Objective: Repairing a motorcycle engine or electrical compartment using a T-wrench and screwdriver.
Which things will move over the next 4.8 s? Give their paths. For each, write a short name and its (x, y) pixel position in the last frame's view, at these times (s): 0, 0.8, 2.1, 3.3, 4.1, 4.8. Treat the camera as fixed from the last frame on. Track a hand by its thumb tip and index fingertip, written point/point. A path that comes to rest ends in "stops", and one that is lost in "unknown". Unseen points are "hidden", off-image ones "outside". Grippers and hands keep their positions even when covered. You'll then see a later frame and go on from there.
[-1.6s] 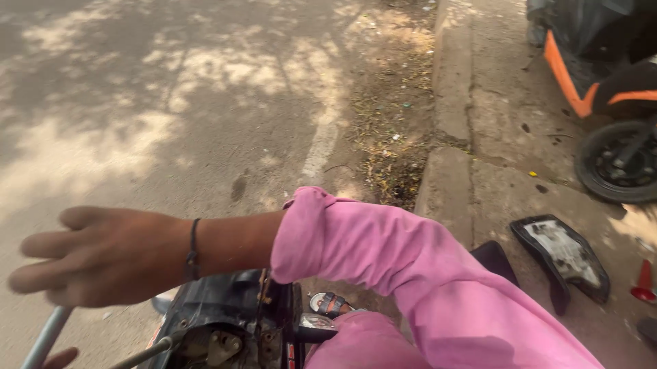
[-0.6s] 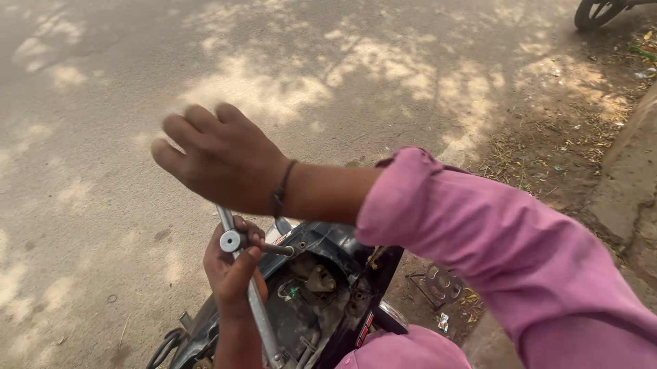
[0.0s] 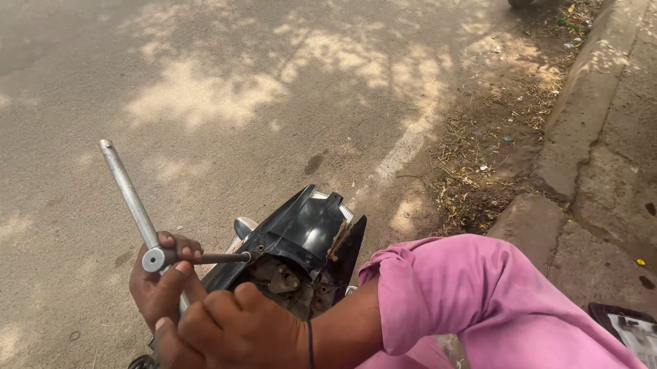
silver T-handle socket wrench: (156, 259) (113, 291) (172, 240) (198, 217) (220, 241) (243, 225)
left hand: (183, 263)/(169, 241) (141, 274)/(114, 279) outside/(11, 257) (296, 274)/(297, 270) (247, 248)/(251, 242) (251, 247)/(244, 232)
right hand: (179, 346)/(171, 330) (279, 222)/(280, 205) (254, 229)/(259, 209) (212, 228)/(209, 199) (254, 259)/(242, 223) (284, 250)/(228, 191)

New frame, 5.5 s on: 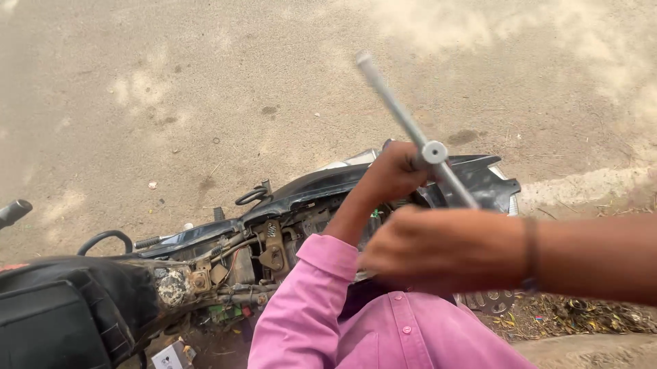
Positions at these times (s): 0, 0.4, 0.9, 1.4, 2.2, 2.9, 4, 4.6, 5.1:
silver T-handle socket wrench: (434, 153) (440, 117) (455, 160) (424, 167) (417, 151) (454, 187) (446, 187) (283, 328) outside
left hand: (435, 175)/(446, 168) (440, 155)/(443, 143) (444, 180)/(442, 172) (468, 172)/(468, 153) (440, 169)/(442, 158) (460, 187)/(463, 179) (459, 204)/(458, 185) (334, 303)/(312, 286) outside
right hand: (398, 256)/(397, 242) (483, 81)/(453, 67) (520, 193)/(488, 173) (448, 155)/(413, 139) (476, 103)/(454, 93) (548, 183)/(589, 197) (474, 83)/(460, 59) (402, 177)/(403, 168) (402, 164)/(391, 164)

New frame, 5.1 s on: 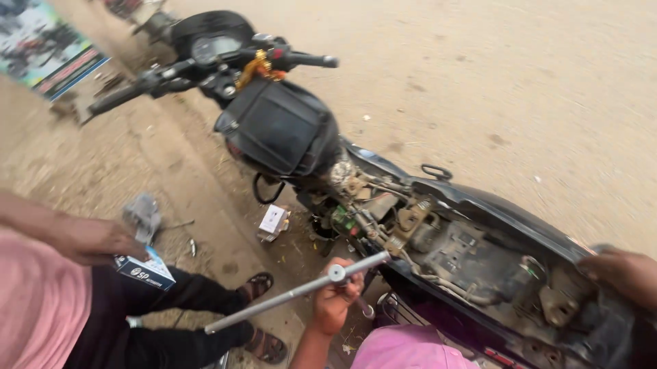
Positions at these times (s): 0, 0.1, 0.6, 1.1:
silver T-handle socket wrench: (336, 274) (339, 287) (355, 319) outside
left hand: (352, 285)/(349, 277) (355, 299)/(354, 291) (373, 336)/(376, 324) outside

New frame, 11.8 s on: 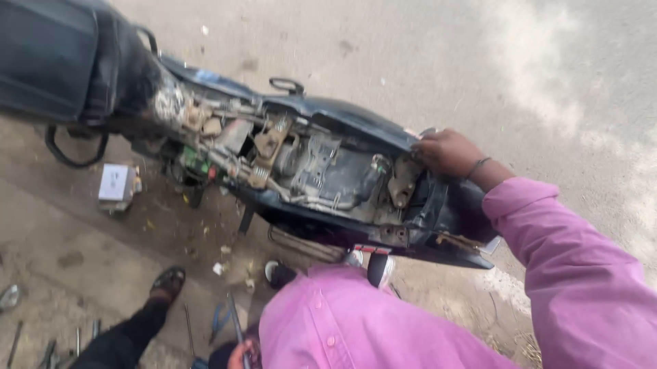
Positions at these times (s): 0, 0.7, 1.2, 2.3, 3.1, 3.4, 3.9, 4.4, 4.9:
silver T-handle socket wrench: (239, 333) (251, 363) (251, 360) (261, 355) (247, 328) (209, 279) (305, 144) (372, 176) (367, 168)
left hand: (250, 354)/(257, 354) outside outside (253, 360)/(257, 363) (253, 312)/(257, 318) (212, 290)/(208, 297) (316, 156)/(308, 149) (375, 180)/(369, 171) (371, 175)/(363, 168)
right hand: (421, 161)/(415, 157) (409, 166)/(409, 160) (415, 167)/(413, 160) (410, 168)/(414, 157) (407, 171)/(423, 170) (417, 167)/(423, 169) (408, 165)/(414, 167) (407, 164)/(408, 160) (411, 163)/(419, 152)

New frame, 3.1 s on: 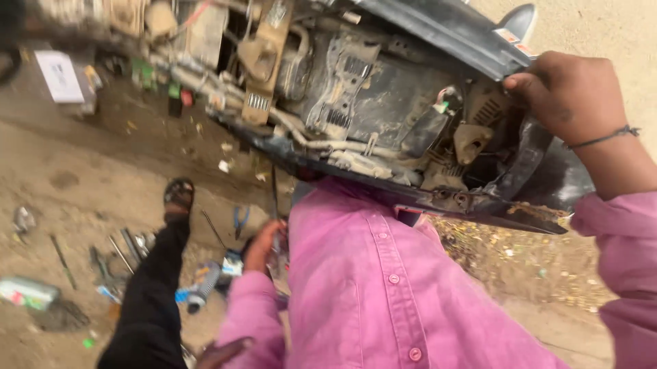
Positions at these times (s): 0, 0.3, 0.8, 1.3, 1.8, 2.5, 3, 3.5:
silver T-handle socket wrench: (277, 236) (229, 209) (379, 96) (453, 98) (460, 102) outside outside outside
left hand: (280, 222)/(284, 225) (236, 222)/(233, 226) (403, 127)/(380, 101) (457, 107)/(447, 88) (467, 117)/(452, 102) outside outside outside
right hand: (505, 81)/(531, 77) (522, 73)/(530, 73) (508, 69)/(514, 69) (514, 74)/(516, 65) (538, 89)/(556, 63) outside outside outside

